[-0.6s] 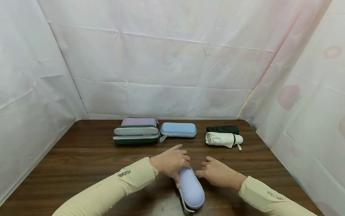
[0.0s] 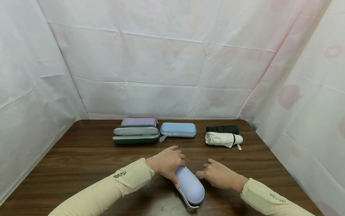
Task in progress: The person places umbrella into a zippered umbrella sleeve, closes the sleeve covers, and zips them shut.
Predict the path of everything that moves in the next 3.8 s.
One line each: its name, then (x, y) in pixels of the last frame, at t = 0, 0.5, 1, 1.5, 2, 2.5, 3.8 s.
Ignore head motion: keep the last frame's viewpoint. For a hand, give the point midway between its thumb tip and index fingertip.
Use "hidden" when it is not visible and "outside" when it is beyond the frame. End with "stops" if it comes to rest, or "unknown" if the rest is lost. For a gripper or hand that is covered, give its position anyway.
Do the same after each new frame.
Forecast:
lavender oval zip case: (184, 178) (175, 174) (173, 173) (173, 173) (171, 172) (171, 172) (183, 142)
left hand: (181, 179) (174, 174) (174, 175) (175, 174) (165, 174) (152, 172) (167, 143)
right hand: (203, 180) (206, 183) (202, 193) (192, 195) (198, 186) (190, 175) (198, 140)

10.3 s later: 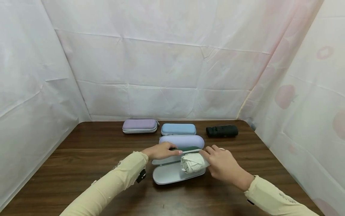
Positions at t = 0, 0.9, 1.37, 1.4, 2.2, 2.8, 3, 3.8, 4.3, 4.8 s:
dark green oval zip case: (178, 166) (182, 166) (182, 166) (182, 166) (184, 169) (184, 172) stops
white folded umbrella: (201, 161) (184, 170) (183, 171) (183, 171) (184, 174) hidden hidden hidden hidden hidden
left hand: (180, 152) (184, 153) (184, 154) (184, 154) (187, 161) (186, 171) (185, 176) (173, 163) (166, 168) (160, 166)
right hand: (204, 159) (185, 170) (184, 171) (183, 171) (189, 159) (191, 168) (191, 170) (192, 175) stops

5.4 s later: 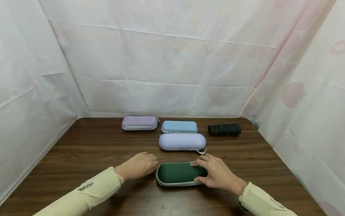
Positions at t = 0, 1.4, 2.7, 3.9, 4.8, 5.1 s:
dark green oval zip case: (183, 173) (186, 178) (178, 183) (177, 179) (179, 175) (179, 175)
left hand: (154, 169) (158, 175) (162, 174) (157, 175) (150, 175) (149, 175)
right hand: (192, 175) (177, 172) (179, 174) (186, 177) stops

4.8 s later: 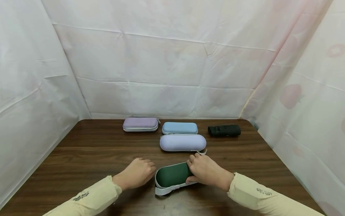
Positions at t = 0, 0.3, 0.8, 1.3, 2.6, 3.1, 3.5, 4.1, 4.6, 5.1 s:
dark green oval zip case: (180, 175) (180, 174) (182, 171) (183, 171) (184, 171) (184, 170) (183, 162) (183, 158) stops
left hand: (151, 174) (150, 175) (150, 180) (155, 185) (162, 172) (162, 170) (162, 162) (162, 157) (160, 157) (138, 139)
right hand: (188, 174) (188, 174) (188, 173) (188, 173) (201, 172) (201, 169) (200, 162) (200, 158) (201, 158) (220, 147)

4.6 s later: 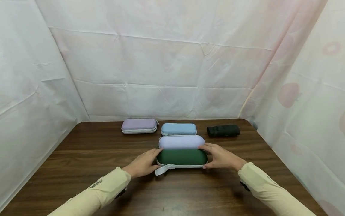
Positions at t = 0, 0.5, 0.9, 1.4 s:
left hand: (159, 158) (137, 141) (130, 133) (134, 125)
right hand: (199, 158) (218, 147) (230, 135) (226, 132)

